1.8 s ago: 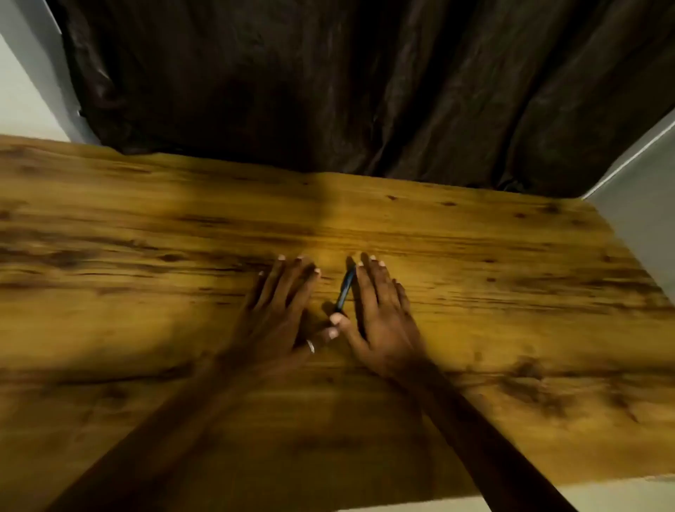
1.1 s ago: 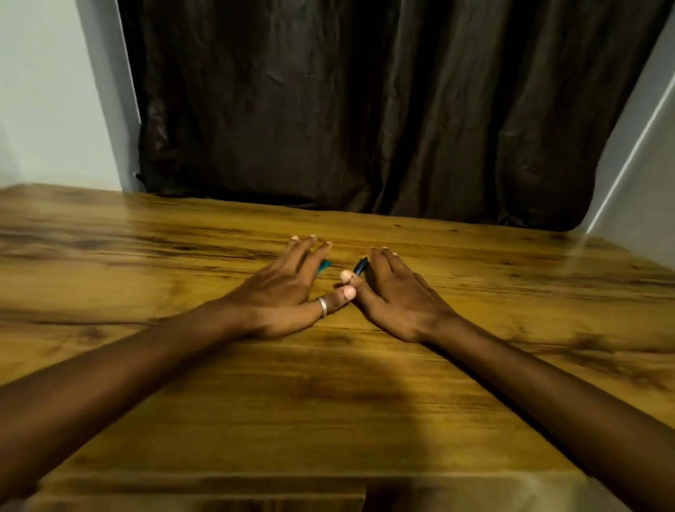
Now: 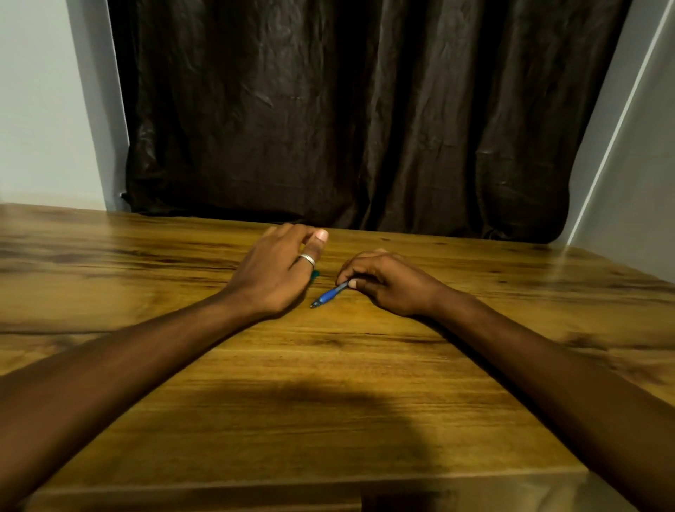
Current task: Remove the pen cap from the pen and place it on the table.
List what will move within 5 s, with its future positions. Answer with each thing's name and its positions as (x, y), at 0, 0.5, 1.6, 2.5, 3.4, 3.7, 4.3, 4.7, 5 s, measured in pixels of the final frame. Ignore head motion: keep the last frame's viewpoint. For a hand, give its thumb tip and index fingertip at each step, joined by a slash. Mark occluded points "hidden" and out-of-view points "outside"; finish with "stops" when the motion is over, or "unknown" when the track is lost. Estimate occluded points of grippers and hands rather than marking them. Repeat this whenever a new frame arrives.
blue pen: (332, 293) (336, 261) (341, 258) (333, 253) stops
small metal pen tip: hidden hidden hidden (353, 253) (354, 253) (360, 256) (384, 251) (383, 278) (382, 280)
translucent gray pen cap: hidden hidden (363, 257) (371, 271) stops
left hand: (321, 233)/(321, 245) (340, 270)/(336, 245) (325, 258)/(330, 246) (315, 253)/(318, 241) (316, 254)/(320, 244) stops
right hand: (351, 282)/(339, 282) (353, 265)/(348, 257) (363, 259)/(356, 257) (375, 269)/(368, 266) (376, 262)/(368, 242) (365, 259)/(358, 253) (388, 254)/(382, 252) (387, 275)/(381, 278) (387, 276)/(380, 278)

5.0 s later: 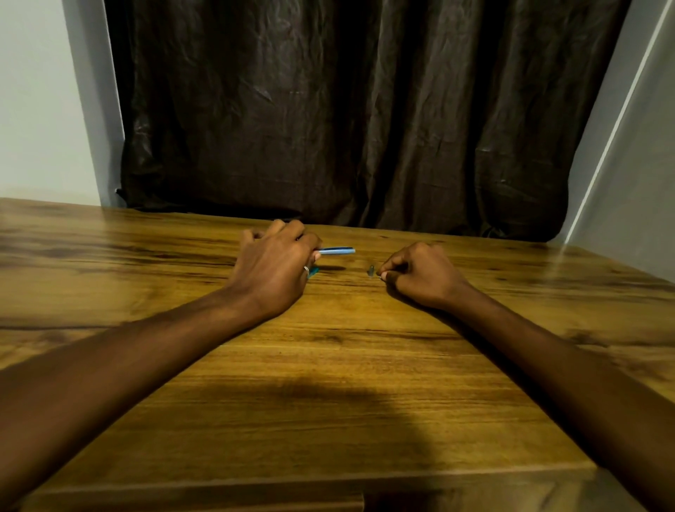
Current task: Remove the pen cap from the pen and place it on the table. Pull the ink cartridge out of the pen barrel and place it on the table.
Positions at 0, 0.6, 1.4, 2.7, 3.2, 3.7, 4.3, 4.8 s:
blue pen: (332, 251) (333, 249) (310, 237) (310, 230) (304, 222) (301, 224) (290, 215) (286, 214)
teal pen barrel: (312, 272) (312, 272) (312, 272) (317, 235) (318, 238) (318, 238) (304, 229) (300, 228)
left hand: (317, 249)/(321, 240) (318, 249)/(323, 239) (315, 253)/(299, 250) (305, 236)/(304, 232) (308, 236)/(307, 226) (306, 236)/(307, 232) (294, 227)/(293, 223) (288, 225)/(287, 222)
right hand: (385, 273)/(379, 275) (388, 255)/(380, 258) (377, 255)/(371, 254) (332, 222)/(321, 223) (334, 239)/(329, 229) (335, 236)/(331, 226) (336, 261)/(326, 223) (315, 269)/(311, 237)

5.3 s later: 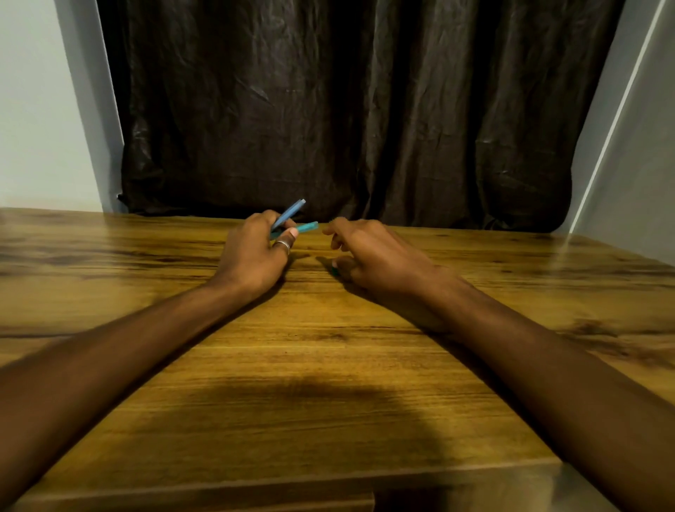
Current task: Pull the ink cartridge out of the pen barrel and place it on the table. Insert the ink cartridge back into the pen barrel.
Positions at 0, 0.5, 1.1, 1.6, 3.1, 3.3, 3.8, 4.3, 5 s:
blue pen: (289, 213) (296, 216) (286, 209) (281, 201) (278, 211) (293, 230) (309, 261) (309, 226) (304, 243)
teal pen barrel: (304, 228) (315, 231) (310, 230) (306, 224) (304, 234) (311, 261) (322, 283) (314, 285) (314, 285)
thin ink cartridge: hidden hidden hidden hidden (353, 223) (361, 221) (364, 225) (370, 221) (349, 224)
left hand: (294, 227)/(295, 222) (305, 229)/(311, 223) (301, 225)/(305, 215) (297, 217)/(296, 190) (291, 225)/(295, 221) (303, 241)/(305, 245) (316, 272)/(312, 275) (304, 225)/(314, 221) (304, 243)/(320, 228)
right hand: (335, 255)/(324, 225) (328, 231)/(319, 223) (330, 240)/(324, 226) (323, 245)/(319, 233) (374, 219)/(367, 204) (383, 217)/(379, 203) (374, 223)/(372, 205) (371, 225)/(368, 204) (362, 225)/(359, 202)

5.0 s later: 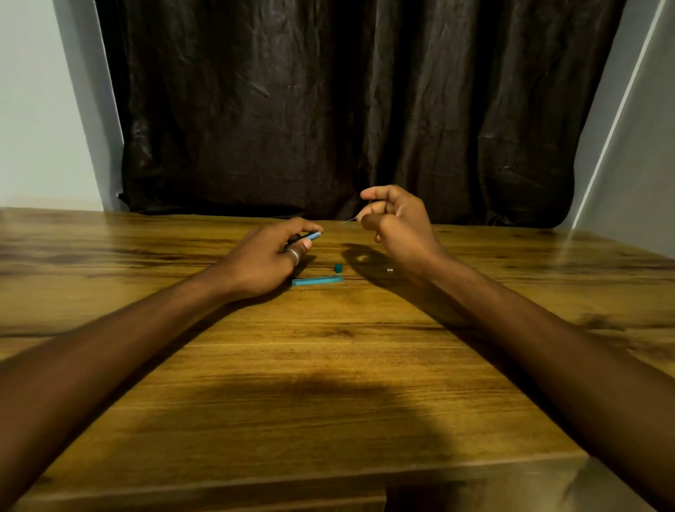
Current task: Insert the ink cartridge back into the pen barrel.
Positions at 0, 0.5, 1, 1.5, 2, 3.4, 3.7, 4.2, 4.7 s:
blue pen: (308, 239) (308, 239) (310, 241) (308, 241) (304, 251) (292, 229) stops
teal pen barrel: (317, 281) (317, 281) (317, 281) (317, 281) (317, 281) (317, 240) (322, 238) stops
small teal cap: (339, 268) (339, 268) (339, 268) (339, 268) (339, 268) (344, 242) (338, 235) stops
thin ink cartridge: (352, 220) (349, 222) (330, 232) hidden hidden hidden hidden hidden hidden
left hand: (308, 238)/(324, 223) (311, 240)/(327, 225) (313, 243)/(328, 227) (313, 242)/(326, 225) (323, 263)/(311, 268) (307, 242)/(309, 237) (311, 241)/(313, 237) stops
right hand: (366, 220)/(362, 197) (360, 220)/(359, 198) (337, 234)/(339, 208) (338, 230)/(344, 205) (349, 236)/(343, 220) (347, 242)/(340, 236) (345, 238)/(340, 229) stops

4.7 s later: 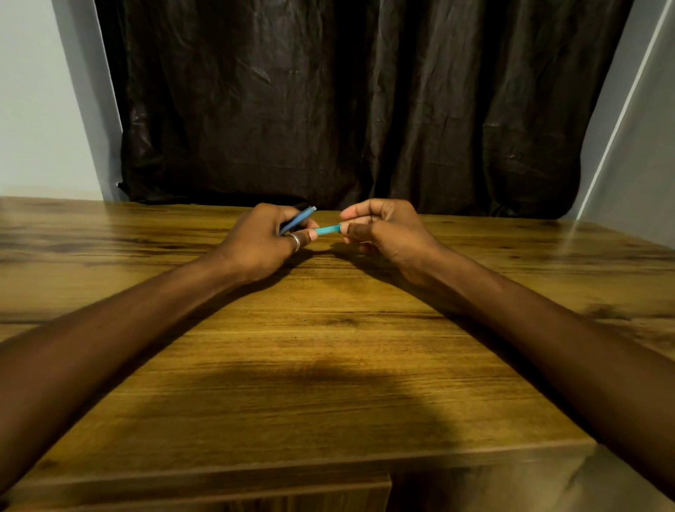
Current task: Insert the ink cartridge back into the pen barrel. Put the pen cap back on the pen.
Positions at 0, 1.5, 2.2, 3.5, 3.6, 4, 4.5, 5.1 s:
blue pen: (298, 220) (302, 234) (303, 232) (325, 233) (323, 232) (324, 233) (324, 235) (327, 240)
teal pen barrel: (326, 230) (322, 259) stops
small teal cap: (341, 228) (339, 259) stops
small metal pen tip: hidden (392, 260) (392, 259) (342, 227) (343, 226) (339, 230) (339, 232) (340, 238)
left hand: (314, 230)/(318, 226) (320, 241)/(313, 237) (318, 235)/(313, 229) (319, 235)/(328, 225) (319, 235)/(328, 225) (320, 235)/(328, 229) (320, 237)/(328, 232) (324, 242)/(330, 237)
right hand: (344, 230)/(342, 217) (393, 233)/(391, 241) (397, 259)/(391, 257) (346, 231)/(342, 222) (346, 230)/(344, 220) (345, 232)/(346, 214) (344, 234)/(345, 215) (346, 239)/(343, 217)

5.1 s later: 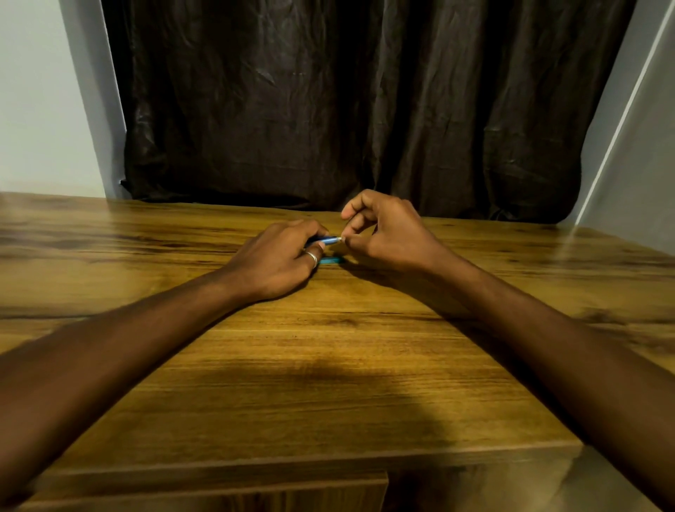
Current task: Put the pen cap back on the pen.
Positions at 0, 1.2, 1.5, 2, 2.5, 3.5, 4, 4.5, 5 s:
blue pen: (328, 241) (329, 242) (328, 242) (328, 242) (327, 236) (331, 225) (331, 228) (332, 230) (335, 218)
translucent gray pen cap: hidden hidden hidden (374, 256) (361, 230) (350, 219) (350, 222) (348, 227) (353, 208)
left hand: (324, 243)/(331, 238) (325, 242)/(333, 238) (324, 244)/(332, 237) (324, 243)/(332, 235) (323, 237)/(331, 227) (322, 241)/(319, 215) (323, 244)/(319, 217) (323, 245)/(321, 218) (327, 234)/(323, 212)
right hand: (347, 241)/(344, 219) (362, 221)/(350, 206) (383, 245)/(365, 229) (378, 255)/(366, 252) (362, 232)/(359, 220) (359, 226)/(357, 206) (359, 226)/(356, 207) (351, 231)/(350, 214) (341, 218)/(339, 213)

